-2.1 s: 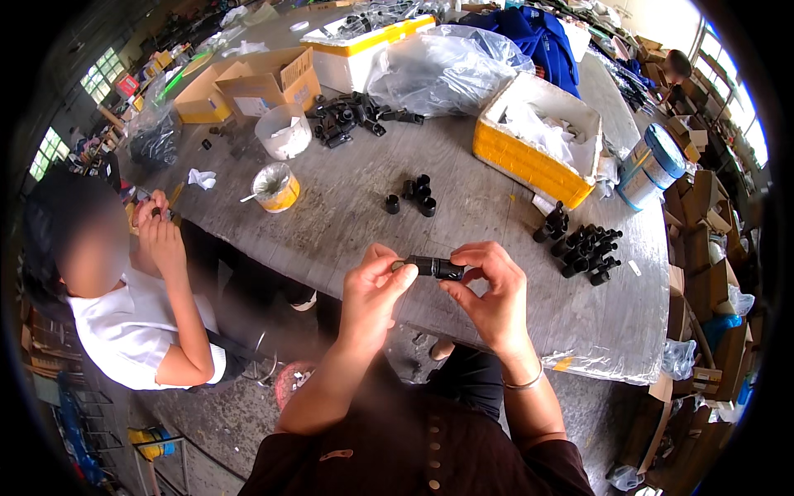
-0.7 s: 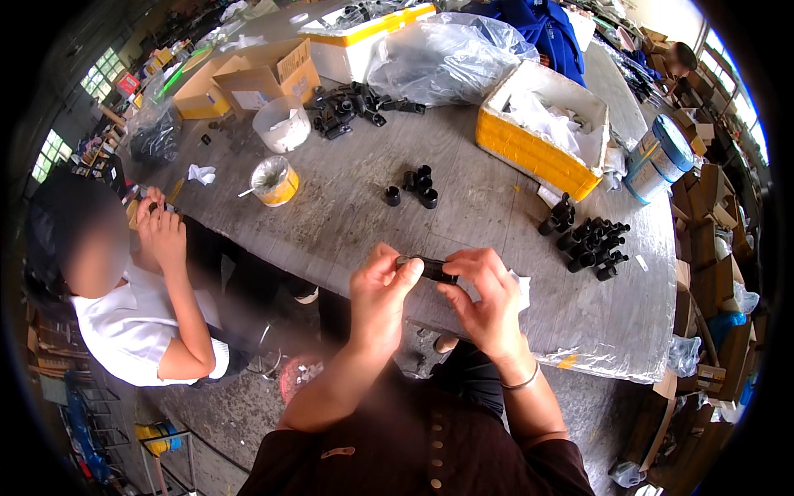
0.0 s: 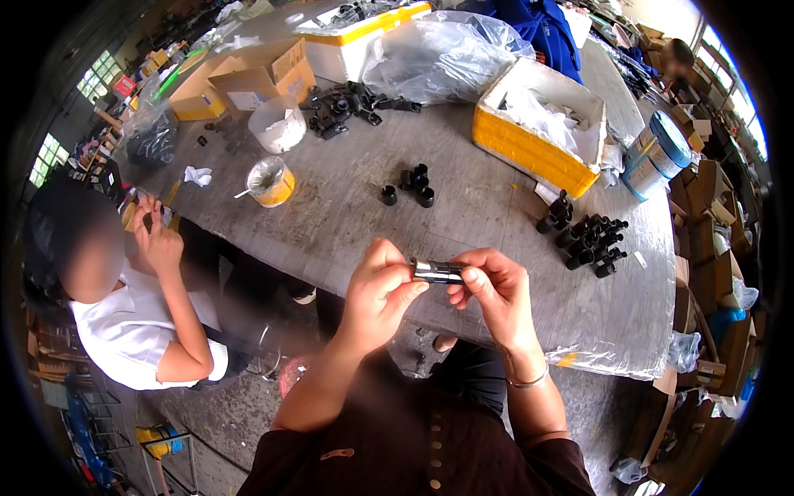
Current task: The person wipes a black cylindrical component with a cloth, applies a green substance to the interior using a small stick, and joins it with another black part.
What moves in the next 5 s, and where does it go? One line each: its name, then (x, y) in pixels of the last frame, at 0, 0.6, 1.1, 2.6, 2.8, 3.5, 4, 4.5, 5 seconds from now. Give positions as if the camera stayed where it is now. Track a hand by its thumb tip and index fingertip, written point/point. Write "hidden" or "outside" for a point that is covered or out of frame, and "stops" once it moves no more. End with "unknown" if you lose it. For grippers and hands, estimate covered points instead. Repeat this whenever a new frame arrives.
black cylindrical component with silver end: (438, 272) (430, 268) (430, 268) (432, 273) (429, 271) (420, 267) (426, 264) (417, 265) (414, 269)
left hand: (429, 283)/(414, 279) (417, 273)/(413, 280) (417, 272)/(414, 279) (417, 278)/(405, 269) (413, 272)/(400, 273) (402, 270)/(395, 264) (409, 265)/(397, 264) (402, 278)/(387, 271) (399, 281)/(390, 282)
right hand: (463, 272)/(455, 266) (451, 269)/(448, 269) (440, 283)/(448, 266) (439, 295)/(449, 263) (432, 294)/(448, 264) (422, 290)/(434, 265) (428, 283)/(444, 260) (422, 283)/(437, 257) (423, 289)/(436, 260)

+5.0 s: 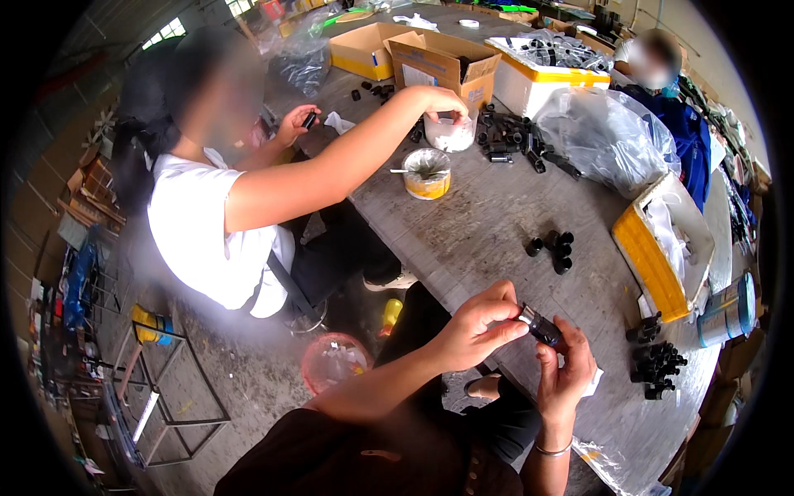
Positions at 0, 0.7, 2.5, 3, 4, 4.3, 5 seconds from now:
black cylindrical component with silver end: (540, 326) (536, 324) hidden hidden hidden hidden (555, 333)
left hand: (525, 332)/(516, 328) (534, 327)/(523, 326) (533, 362)/(536, 347) (539, 373)/(549, 353) (518, 365)/(537, 346) (490, 347)/(502, 342) (547, 313)/(559, 324)
right hand: (536, 346)/(557, 326) (543, 338)/(544, 326) (472, 348)/(509, 308) (466, 352)/(488, 347) (464, 336)/(494, 338) (452, 346)/(472, 344) (555, 369)/(583, 349)

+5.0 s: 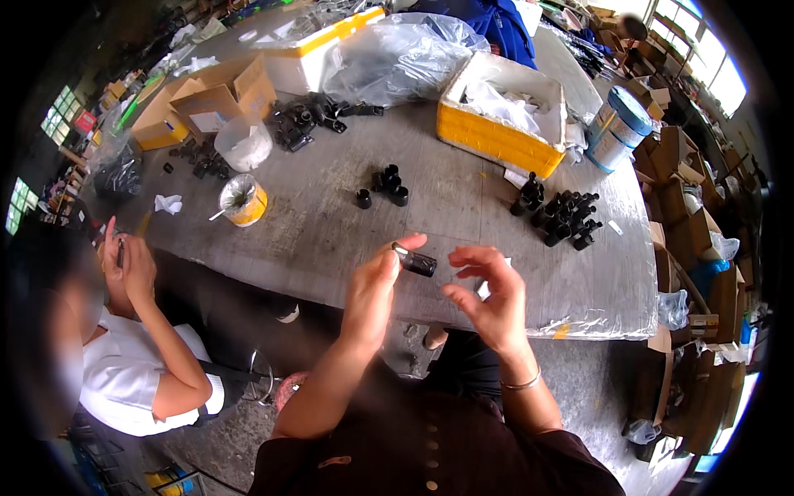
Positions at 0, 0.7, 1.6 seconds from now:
black cylindrical component with silver end: (416, 262) (430, 265) (484, 244)
left hand: (390, 251)/(418, 250) (404, 263)/(427, 267) (464, 236)/(466, 231)
right hand: (445, 290)/(458, 256) (444, 274)/(442, 264) (624, 272)/(618, 271)

